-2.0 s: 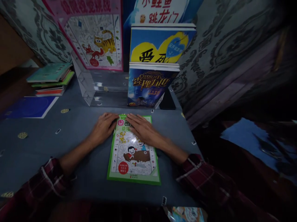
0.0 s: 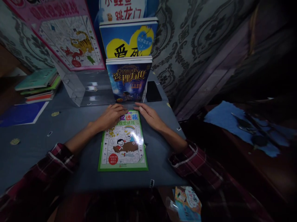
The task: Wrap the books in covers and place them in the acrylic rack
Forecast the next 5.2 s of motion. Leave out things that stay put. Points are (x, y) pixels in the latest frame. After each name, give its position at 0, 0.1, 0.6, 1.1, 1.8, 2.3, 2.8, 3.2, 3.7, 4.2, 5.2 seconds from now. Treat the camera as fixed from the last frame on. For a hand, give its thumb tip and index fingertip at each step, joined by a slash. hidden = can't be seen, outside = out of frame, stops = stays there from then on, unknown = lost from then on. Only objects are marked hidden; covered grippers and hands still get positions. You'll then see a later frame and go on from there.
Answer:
green-bordered picture book: (123, 139) (123, 139) (122, 139) (123, 139) (123, 138) (123, 137) (123, 138) (122, 138) (122, 137) (97, 133) (100, 128)
left hand: (121, 115)/(130, 113) (122, 115)/(131, 113) (126, 110)/(137, 112) (126, 117)/(137, 117) (128, 157)/(147, 161) (123, 160)/(138, 155) unknown
right hand: (138, 108)/(132, 103) (139, 107)/(133, 103) (139, 106)/(133, 102) (139, 106)/(132, 103) (137, 109)/(131, 105) (131, 119)/(129, 110) (99, 178)/(99, 152) (130, 152)/(131, 134) (129, 141)/(129, 126) (127, 131)/(123, 125) (133, 115)/(125, 113)

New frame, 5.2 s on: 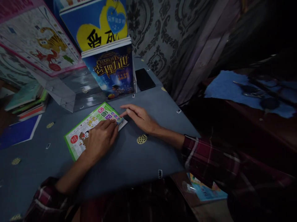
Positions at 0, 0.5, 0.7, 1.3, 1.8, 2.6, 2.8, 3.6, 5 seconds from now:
green-bordered picture book: (94, 129) (93, 130) (96, 132) (98, 136) (96, 133) (96, 134) (96, 134) (98, 134) (104, 129)
left hand: (118, 126)/(118, 126) (117, 129)/(118, 125) (97, 128)/(98, 123) (88, 139)/(88, 131) (106, 167)/(108, 150) (99, 163)/(108, 155) (101, 165)/(107, 155) (97, 125)/(95, 113) (97, 121)/(91, 113)
right hand: (126, 109)/(118, 108) (122, 118)/(117, 121) (122, 122)/(116, 121) (121, 120)/(115, 119) (118, 117)/(114, 115) (109, 138)/(106, 136) (108, 147)/(104, 135) (106, 138)/(107, 115) (110, 122)/(108, 109)

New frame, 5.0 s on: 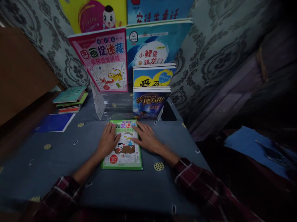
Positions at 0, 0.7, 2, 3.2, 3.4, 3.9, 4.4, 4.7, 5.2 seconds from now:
green-bordered picture book: (123, 143) (122, 142) (125, 147) (119, 122) (115, 114) (99, 62) (100, 58) (103, 60) (108, 70)
left hand: (119, 134)/(116, 125) (119, 134)/(115, 126) (109, 133)/(113, 133) (96, 120)/(104, 113) (90, 111)/(99, 105) (56, 57)/(66, 52) (67, 54)/(73, 49) (76, 59)/(79, 50) (88, 68)/(87, 65)
right hand: (131, 139)/(131, 126) (130, 146)/(131, 127) (136, 160)/(134, 141) (131, 126)/(131, 127) (127, 119)/(127, 122) (114, 64)/(113, 64) (115, 56)/(113, 55) (119, 61)/(118, 62) (127, 59)/(117, 30)

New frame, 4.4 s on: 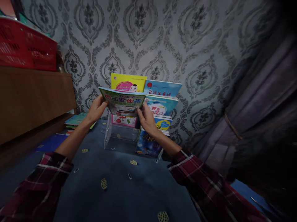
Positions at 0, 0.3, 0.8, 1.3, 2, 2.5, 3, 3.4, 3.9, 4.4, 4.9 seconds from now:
green-bordered picture book: (123, 103) (123, 104) (124, 110) stops
left hand: (108, 101)/(112, 98) (110, 103)/(113, 98) (112, 107)/(112, 105) (112, 107)/(112, 105) (113, 105)/(113, 104) (113, 106)/(112, 105) (112, 107)/(112, 107) (110, 112)/(111, 107) (95, 134)/(98, 131) (88, 127)/(85, 122) (85, 127)/(86, 123)
right hand: (137, 108)/(135, 107) (137, 109)/(136, 109) (142, 110)/(140, 96) (136, 117)/(132, 108) (133, 117)/(132, 112) (133, 117)/(132, 114) (133, 119)/(131, 115) (132, 123)/(130, 119) (113, 174)/(107, 172) stops

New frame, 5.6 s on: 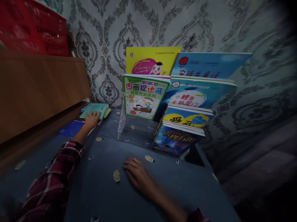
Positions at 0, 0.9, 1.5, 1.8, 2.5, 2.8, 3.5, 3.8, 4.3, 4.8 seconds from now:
teal paperback book: (95, 110) (92, 119) (94, 130) (100, 147) (103, 155) (112, 166) (149, 187) (149, 188) (149, 189) (152, 189)
left hand: (97, 119)/(100, 112) (96, 126)/(100, 123) (100, 136)/(102, 135) (109, 157)/(110, 152) (105, 141)/(101, 136) (107, 147)/(101, 142) (128, 169)/(129, 163) (131, 172)/(135, 163) (128, 172)/(136, 163) (128, 172)/(135, 163)
right hand: (126, 170)/(121, 169) (126, 170)/(121, 169) (126, 171)/(121, 169) (126, 169)/(121, 167) (130, 162)/(126, 158) (138, 158)/(135, 154) (160, 168)/(155, 162) (160, 170)/(155, 163) (145, 176)/(140, 166) (155, 178)/(154, 162)

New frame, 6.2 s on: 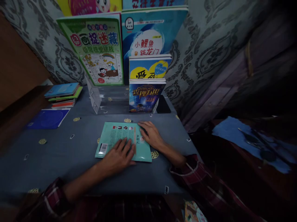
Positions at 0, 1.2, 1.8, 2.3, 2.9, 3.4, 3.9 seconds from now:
left hand: (136, 163)/(135, 145) (105, 134)/(110, 128) (101, 132)/(107, 126) (102, 132)/(106, 124) (109, 135)/(111, 128) (127, 137)/(131, 133) (146, 139)/(147, 135)
right hand: (140, 129)/(135, 123) (104, 168)/(97, 164) (102, 151)/(96, 146) (104, 148)/(102, 133) (137, 131)/(131, 125) (146, 122)/(139, 120) (150, 120)/(142, 118)

